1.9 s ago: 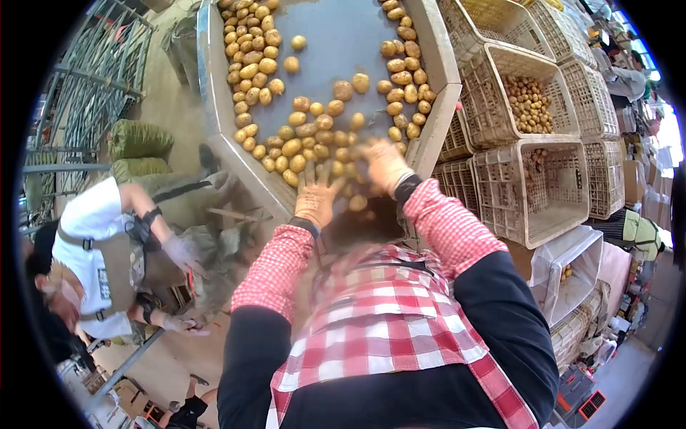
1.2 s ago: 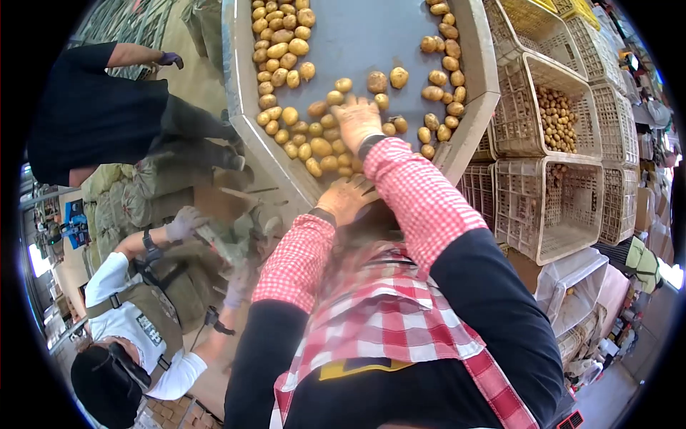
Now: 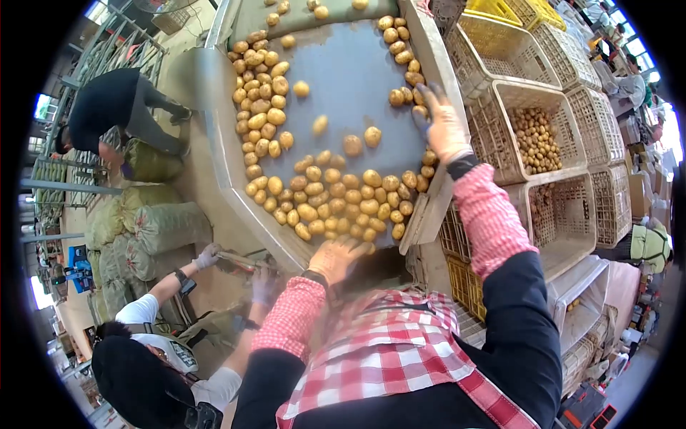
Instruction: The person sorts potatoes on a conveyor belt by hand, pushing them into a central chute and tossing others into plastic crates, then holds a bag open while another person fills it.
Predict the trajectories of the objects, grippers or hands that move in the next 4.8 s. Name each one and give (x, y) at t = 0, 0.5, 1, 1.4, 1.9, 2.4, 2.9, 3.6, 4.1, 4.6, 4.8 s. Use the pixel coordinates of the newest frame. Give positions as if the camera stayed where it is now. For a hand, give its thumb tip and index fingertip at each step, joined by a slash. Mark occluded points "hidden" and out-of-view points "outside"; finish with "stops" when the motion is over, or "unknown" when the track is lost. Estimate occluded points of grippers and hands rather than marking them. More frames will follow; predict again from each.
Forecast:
blemished yellow potato: (372, 136) (372, 136) (372, 136) (393, 147) hidden hidden hidden hidden hidden hidden hidden
left hand: (356, 261)/(367, 243) (354, 259)/(363, 244) (348, 258)/(355, 247) (349, 259)/(357, 246) (346, 249)/(345, 224) (350, 248)/(345, 222) (337, 252)/(343, 229) (352, 260)/(361, 242) (350, 259)/(355, 243) (352, 253)/(356, 239) (349, 254)/(355, 238)
right hand: (422, 108)/(432, 84) (377, 71)/(385, 51) (255, 156)/(245, 144) (347, 159)/(339, 136) (396, 206)/(385, 182) (378, 255)/(370, 240) (386, 228)/(378, 212) (419, 181)/(419, 173) (321, 234)/(308, 222) (250, 151)/(241, 144) (253, 152)/(246, 147)

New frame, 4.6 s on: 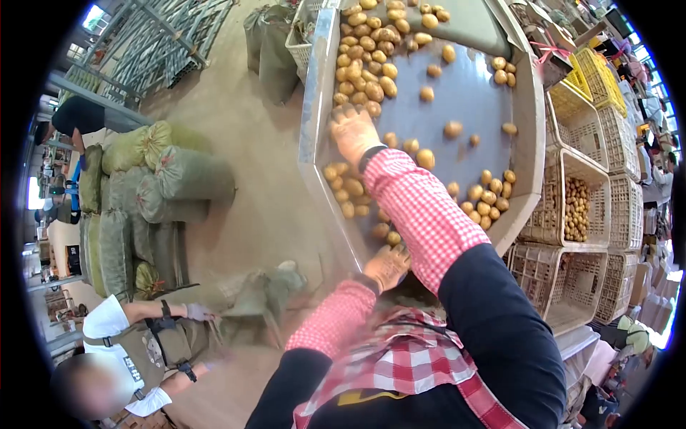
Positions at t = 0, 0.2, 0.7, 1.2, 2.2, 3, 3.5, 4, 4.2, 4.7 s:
left hand: (403, 268)/(410, 255) (402, 268)/(412, 254) (407, 272)/(416, 257) (403, 272)/(419, 255) (405, 279)/(420, 252) (401, 279)/(419, 266) (405, 279)/(417, 266) (401, 277)/(414, 269) (402, 276)/(415, 268) (405, 275)/(406, 267)
right hand: (343, 131)/(333, 119) (345, 132)/(336, 124) (416, 173)/(415, 166) (574, 218)/(584, 204) (439, 272)/(441, 249) (452, 231)/(451, 223) (407, 209)/(402, 196) (415, 220)/(411, 210) (388, 210)/(382, 201) (387, 222)/(385, 215)

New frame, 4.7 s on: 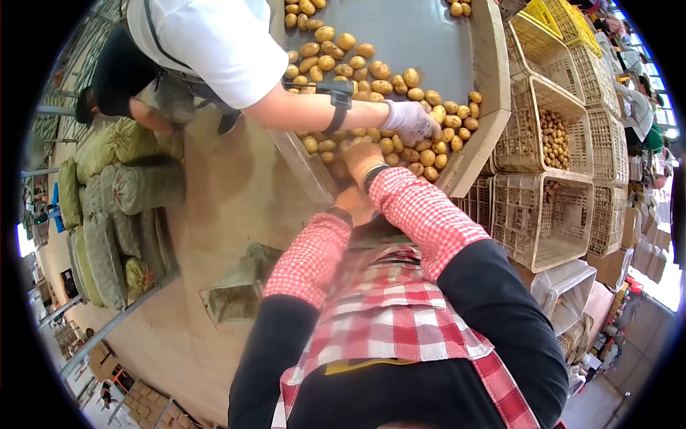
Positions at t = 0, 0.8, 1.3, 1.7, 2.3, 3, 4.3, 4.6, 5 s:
left hand: (379, 205)/(379, 197) (373, 203)/(383, 196) (373, 205)/(381, 197) (373, 205)/(379, 200) (361, 165)/(363, 138) (378, 199)/(378, 190) (368, 199)/(374, 194) (373, 197)/(376, 192) (376, 198)/(374, 194)
right hand: (353, 153)/(350, 147) (445, 148)/(431, 133) (408, 135)/(403, 127) (425, 172)/(425, 155) (399, 192)/(393, 164) (384, 132)/(377, 124) (368, 129)/(360, 119) (364, 128)/(359, 125) (549, 134)/(561, 127)

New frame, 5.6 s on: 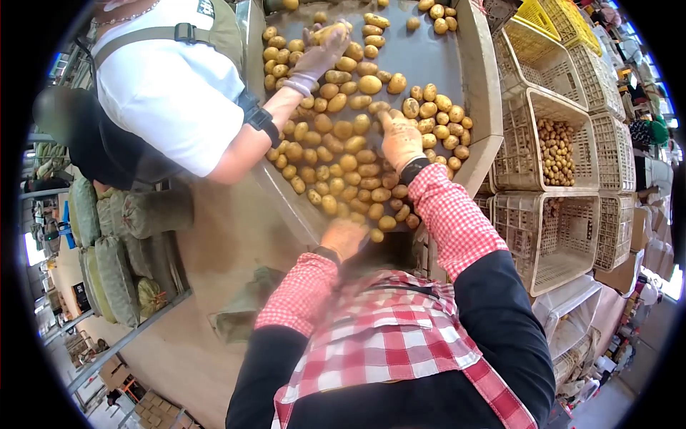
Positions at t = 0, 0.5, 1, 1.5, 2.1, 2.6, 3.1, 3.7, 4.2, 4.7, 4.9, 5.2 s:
oval golden potato: hidden hidden hidden hidden hidden hidden (418, 217) (392, 237) hidden hidden hidden hidden
left hand: (362, 234)/(365, 230) (374, 225)/(382, 216) (361, 234)/(365, 227) (370, 203)/(363, 174) (368, 239)/(374, 228) (369, 239)/(376, 229) (375, 237)/(376, 228) (372, 251)/(382, 244) (367, 231)/(369, 212) stops
right hand: (389, 130)/(382, 117) (395, 129)/(392, 120) (507, 148)/(516, 130) (414, 198)/(402, 175) (426, 139)/(412, 127) (390, 172)/(373, 151) (421, 251)/(429, 220) (476, 235)/(480, 216) (406, 159)/(396, 149) (380, 144)/(372, 133) (382, 155)/(372, 137) (512, 144)/(512, 130)

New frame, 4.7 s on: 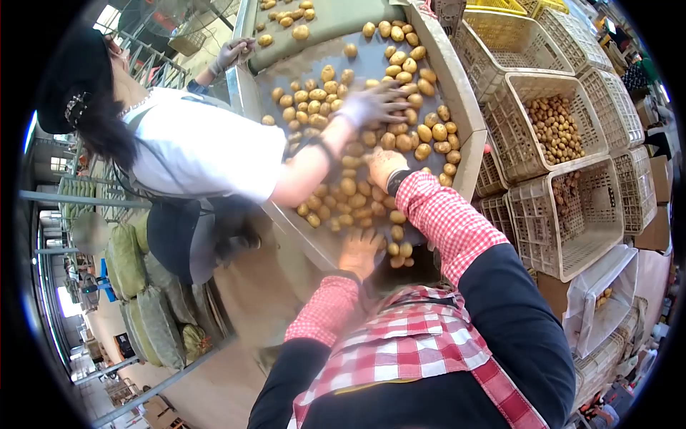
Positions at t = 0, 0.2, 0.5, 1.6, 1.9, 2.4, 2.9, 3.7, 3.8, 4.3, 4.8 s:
left hand: (381, 249)/(380, 234) (381, 249)/(380, 234) (379, 249)/(380, 234) (373, 243)/(378, 233) (375, 246)/(379, 233) (381, 242)/(377, 217) (372, 249)/(371, 220) (371, 248)/(371, 219) (375, 256)/(376, 228) (381, 254)/(378, 230) (383, 260)/(389, 246)
right hand: (375, 168)/(367, 160) (379, 179)/(367, 165) (492, 133)/(488, 120) (504, 103)/(505, 80) (402, 199)/(402, 169) (403, 210)/(403, 185) (394, 243)/(390, 219) (404, 238)/(389, 216) (406, 219)/(395, 196) (404, 250)/(391, 233) (381, 208)/(375, 200)

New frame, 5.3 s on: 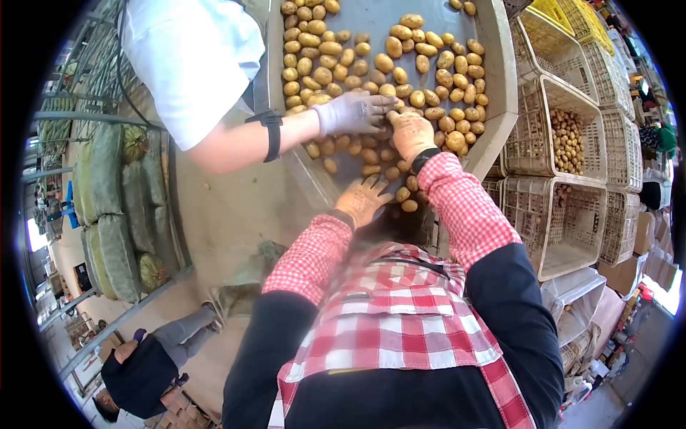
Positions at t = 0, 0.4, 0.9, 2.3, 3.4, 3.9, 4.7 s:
left hand: (379, 208)/(388, 194) (380, 209)/(389, 195) (380, 199)/(389, 192) (454, 200)/(458, 167) (370, 209)/(378, 190) (368, 215)/(380, 192) (379, 214)/(386, 203)
right hand: (397, 124)/(392, 119) (406, 140)/(394, 126) (460, 181)/(461, 162) (340, 353)/(331, 300) (451, 146)/(456, 124) (415, 194)/(407, 180) (404, 170)/(391, 154)

